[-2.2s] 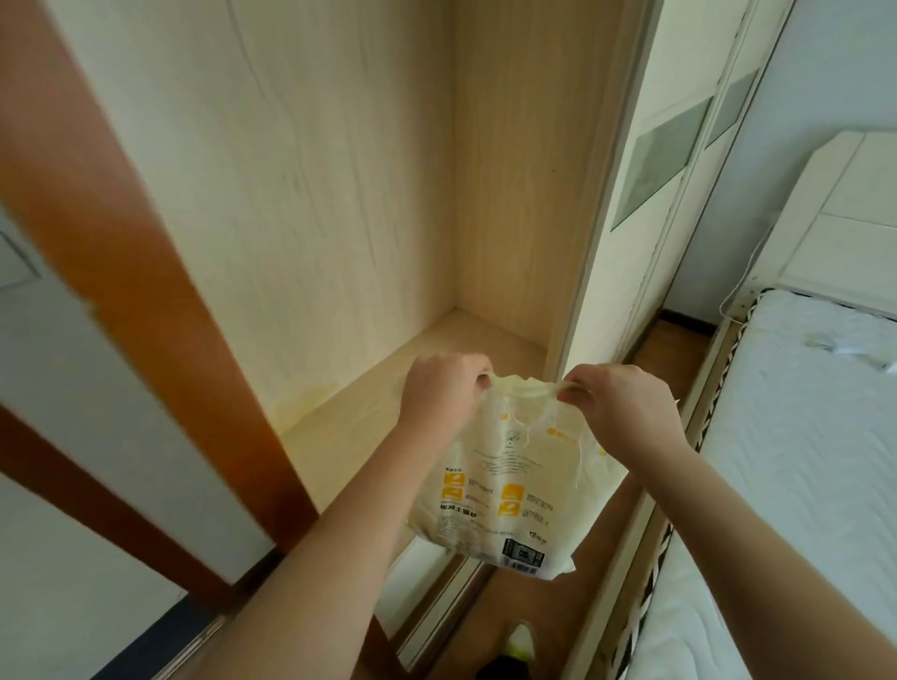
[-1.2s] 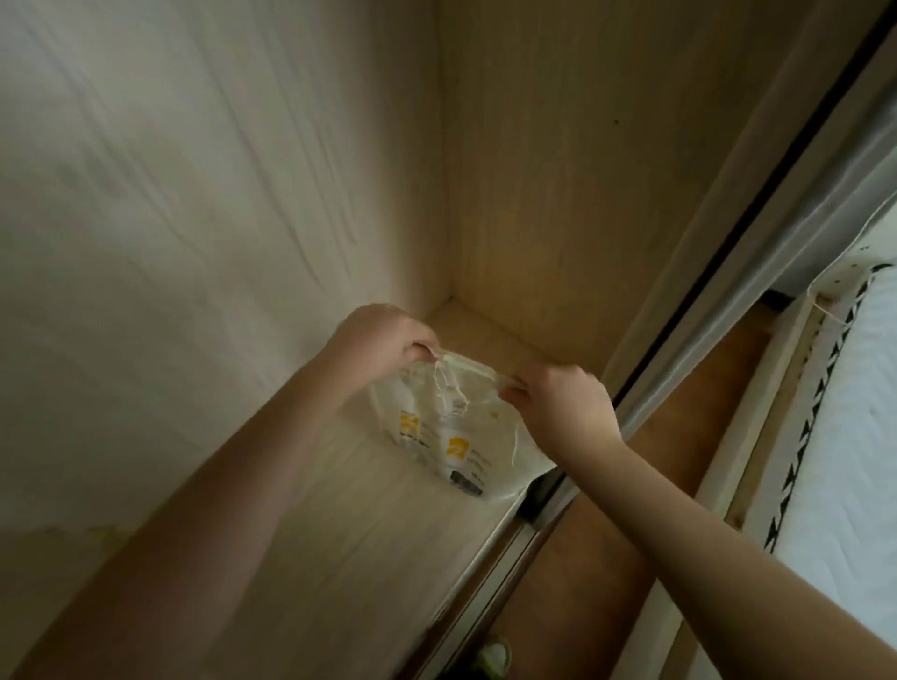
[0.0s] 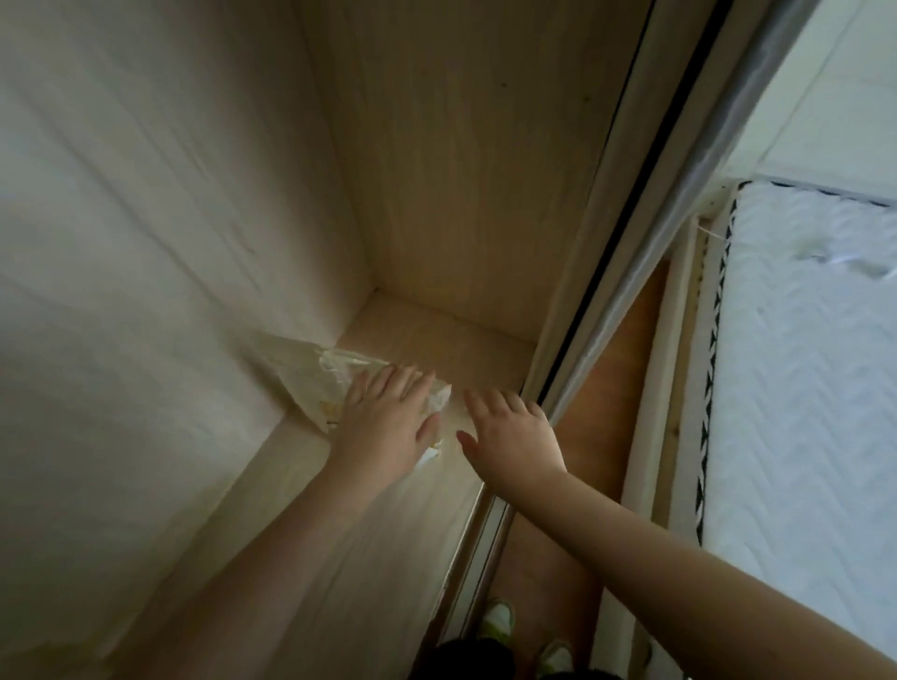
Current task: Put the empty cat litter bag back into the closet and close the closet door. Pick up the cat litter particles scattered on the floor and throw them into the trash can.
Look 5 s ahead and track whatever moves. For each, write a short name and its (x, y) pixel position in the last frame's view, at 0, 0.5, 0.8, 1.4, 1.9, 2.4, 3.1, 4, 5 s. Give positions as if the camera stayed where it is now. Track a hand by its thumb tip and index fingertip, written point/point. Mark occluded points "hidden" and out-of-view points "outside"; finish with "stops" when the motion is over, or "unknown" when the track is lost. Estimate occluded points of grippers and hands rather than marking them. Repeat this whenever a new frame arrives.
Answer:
left hand: (437, 412)/(427, 379) (691, 531)/(669, 470) outside outside unknown
right hand: (457, 429)/(467, 388) (696, 553)/(699, 518) outside outside unknown

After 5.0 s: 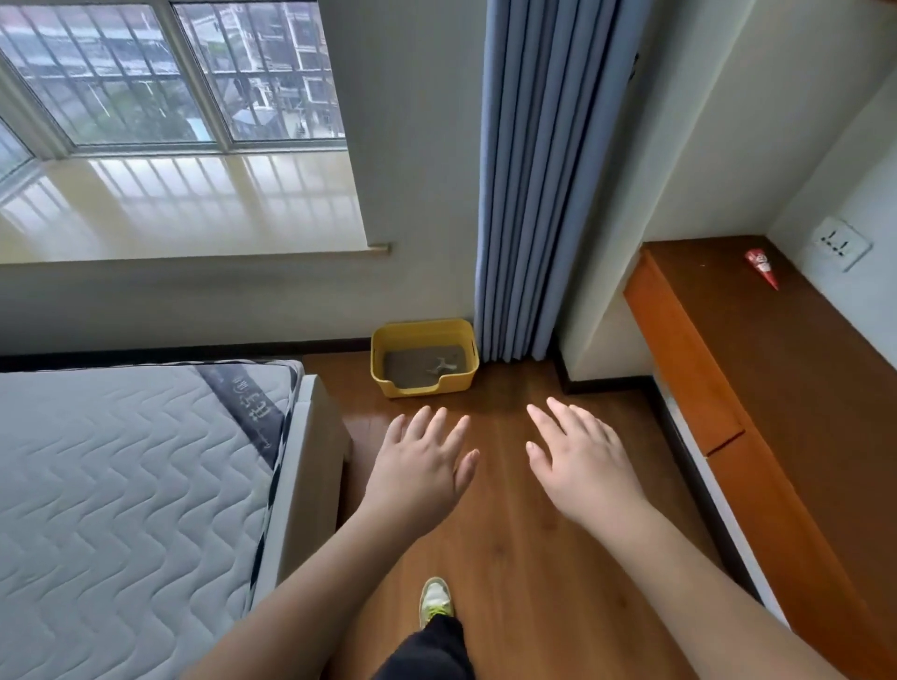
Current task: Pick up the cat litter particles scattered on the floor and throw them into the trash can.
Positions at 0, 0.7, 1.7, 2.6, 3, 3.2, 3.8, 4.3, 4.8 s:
left hand: (479, 448)/(468, 408) (488, 282)/(486, 275) (495, 357)/(492, 339) (491, 417)/(482, 401) (479, 411)/(473, 409) (469, 414)/(475, 416) (476, 417)/(487, 419) stops
right hand: (532, 434)/(532, 395) (535, 297)/(538, 280) (507, 352)/(513, 337) (499, 421)/(501, 408) (498, 419)/(499, 416) (499, 416)/(499, 417) (491, 413)/(489, 413) (497, 417)/(497, 417) (490, 414)/(490, 415)

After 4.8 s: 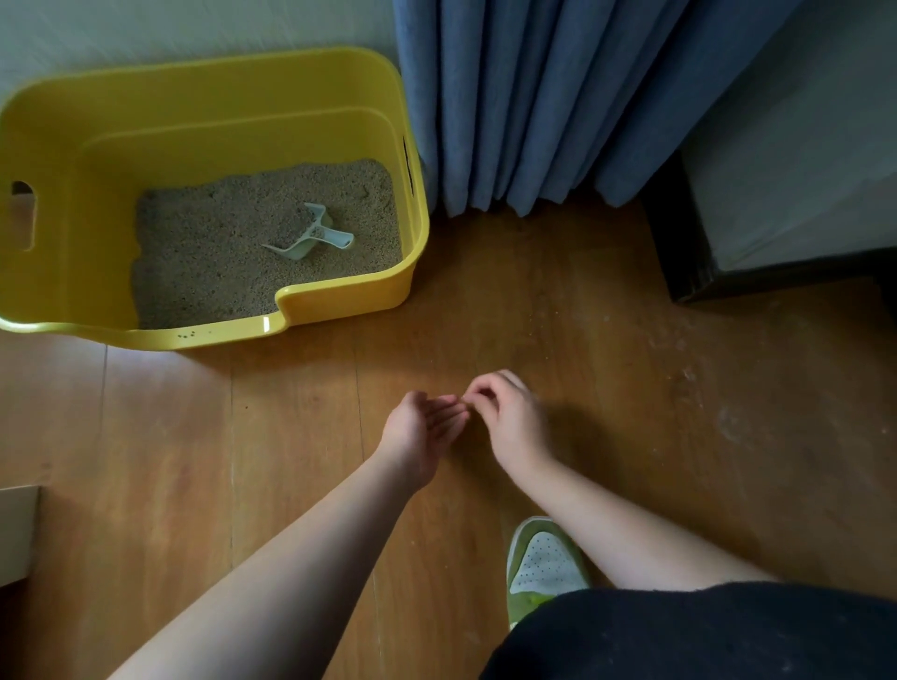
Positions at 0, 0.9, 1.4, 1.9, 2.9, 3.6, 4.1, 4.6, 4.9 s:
small bunch of cat litter particles: hidden hidden hidden hidden hidden hidden (479, 363) (465, 365) (451, 369)
left hand: (424, 398)/(457, 403) (433, 366)/(474, 365) (471, 374)/(502, 378) (440, 360)/(484, 361) (441, 359)/(482, 357) (424, 358)/(464, 356) (467, 341)/(510, 339) (450, 347)/(494, 342) (436, 349)/(480, 346)
right hand: (472, 394)/(470, 397) (549, 356)/(547, 357) (489, 387)/(485, 379) (530, 332)/(535, 318) (563, 337)/(559, 329) (545, 343)/(545, 345) (563, 331)/(558, 335) (576, 303)/(575, 308) (552, 310)/(554, 309)

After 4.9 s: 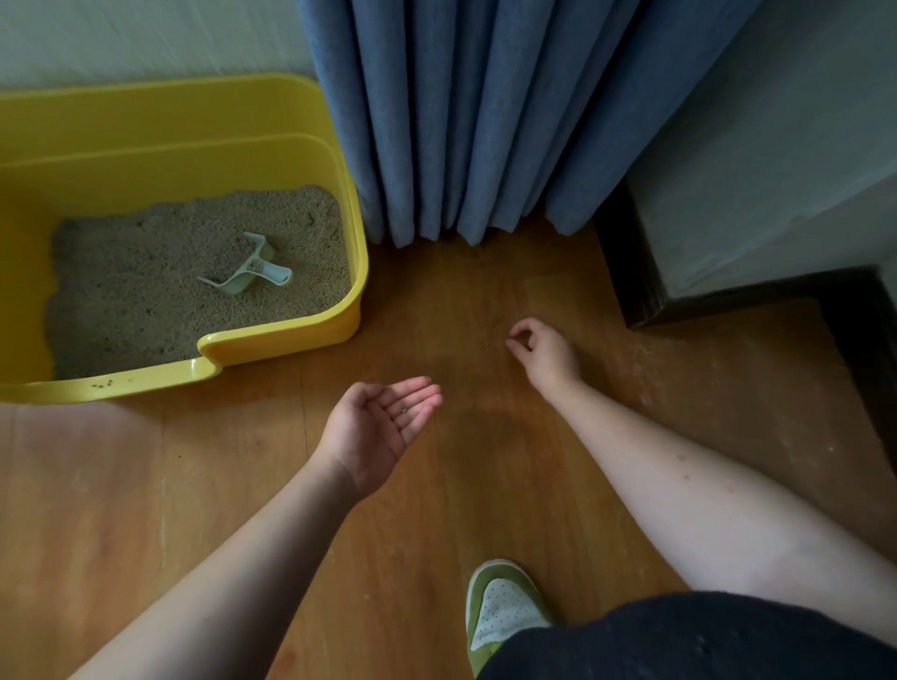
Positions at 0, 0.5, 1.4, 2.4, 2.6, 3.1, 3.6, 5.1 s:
small bunch of cat litter particles: (401, 409) (405, 411) (394, 445) (401, 456) (402, 458) (397, 451) hidden (408, 436)
left hand: (385, 389)/(431, 384) (391, 393)/(437, 386) (382, 427)/(428, 423) (390, 436)/(436, 433) (390, 439)/(437, 438) (384, 432)/(431, 429) (395, 423)/(431, 426) (397, 418)/(439, 416)
right hand: (509, 338)/(511, 337) (517, 341)/(514, 341) (475, 387)/(478, 385) (477, 402)/(482, 415) (493, 405)/(497, 418) (466, 405)/(474, 398) (412, 422)/(412, 426) (525, 373)/(517, 383)

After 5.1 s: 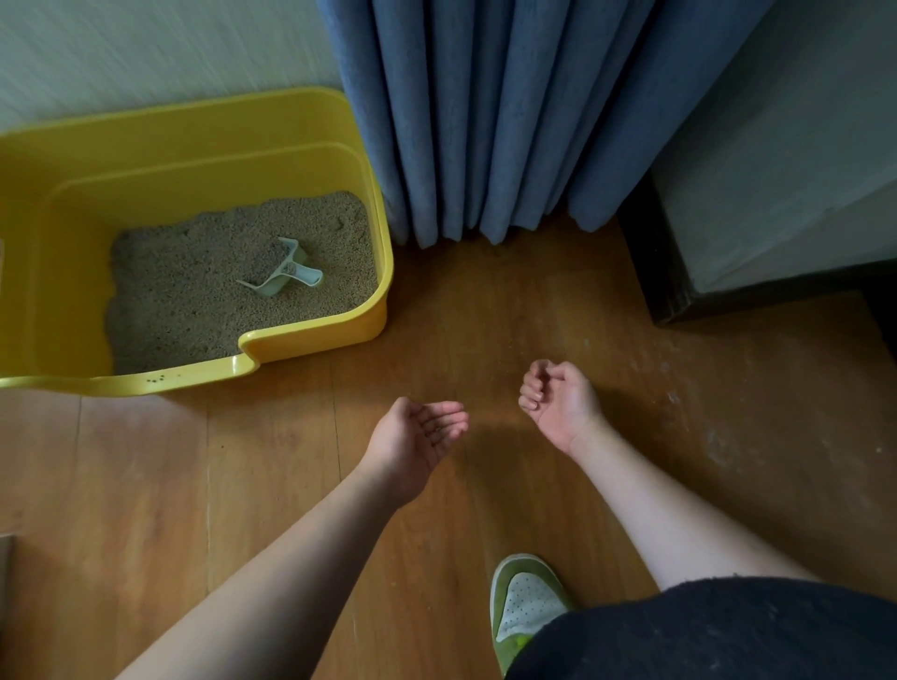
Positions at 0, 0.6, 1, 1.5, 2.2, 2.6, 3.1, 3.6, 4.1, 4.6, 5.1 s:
small bunch of cat litter particles: (432, 430) (433, 404) (445, 405) (431, 414) (459, 411) (461, 424) (454, 440) (494, 444) (497, 434) (484, 418) (480, 416)
left hand: (421, 413)/(461, 411) (416, 383)/(462, 379) (429, 386)/(469, 385) (417, 396)/(458, 393) (444, 395)/(486, 392) (448, 407)/(489, 405) (441, 422)/(482, 420) (482, 425)/(525, 425) (485, 416)/(528, 416) (470, 400)/(513, 398) (464, 399)/(507, 396)
right hand: (547, 370)/(538, 380) (499, 361)/(503, 360) (481, 368)/(473, 365) (517, 354)/(523, 347) (570, 374)/(570, 382) (558, 383)/(549, 391) (529, 383)/(532, 382) (584, 422)/(588, 432) (605, 396)/(584, 410) (547, 375)/(552, 366) (556, 364)/(556, 363)

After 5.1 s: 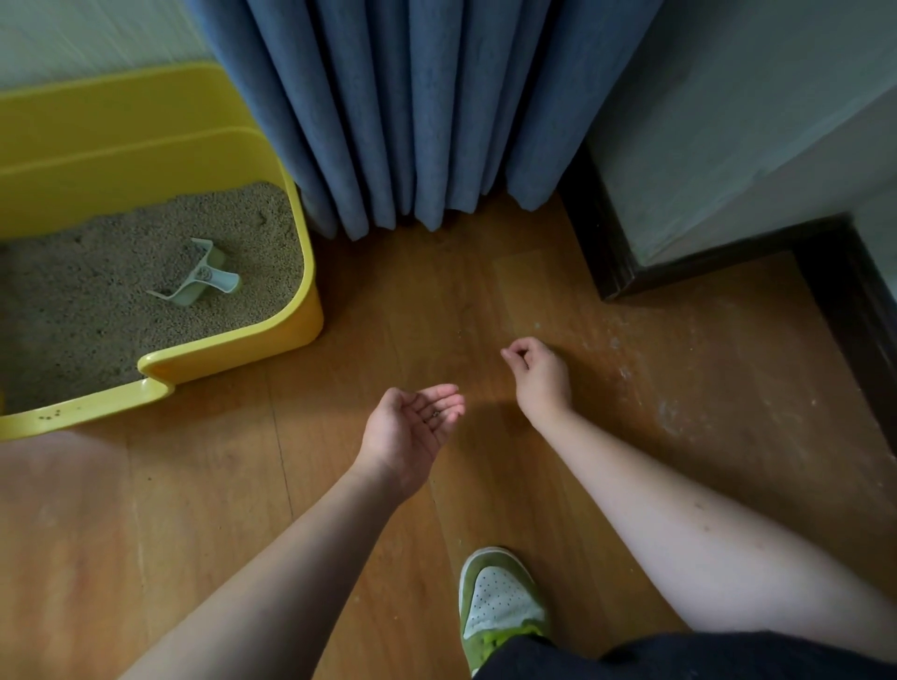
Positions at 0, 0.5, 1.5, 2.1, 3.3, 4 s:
small bunch of cat litter particles: (430, 415) (423, 407) (377, 412) (380, 420) hidden hidden
left hand: (413, 399)/(457, 392) (406, 393)/(449, 383) (359, 394)/(406, 383) (363, 401)/(406, 391) unknown
right hand: (508, 351)/(508, 350) (508, 356)/(508, 367) (463, 326)/(464, 324) (482, 358)/(482, 372) unknown

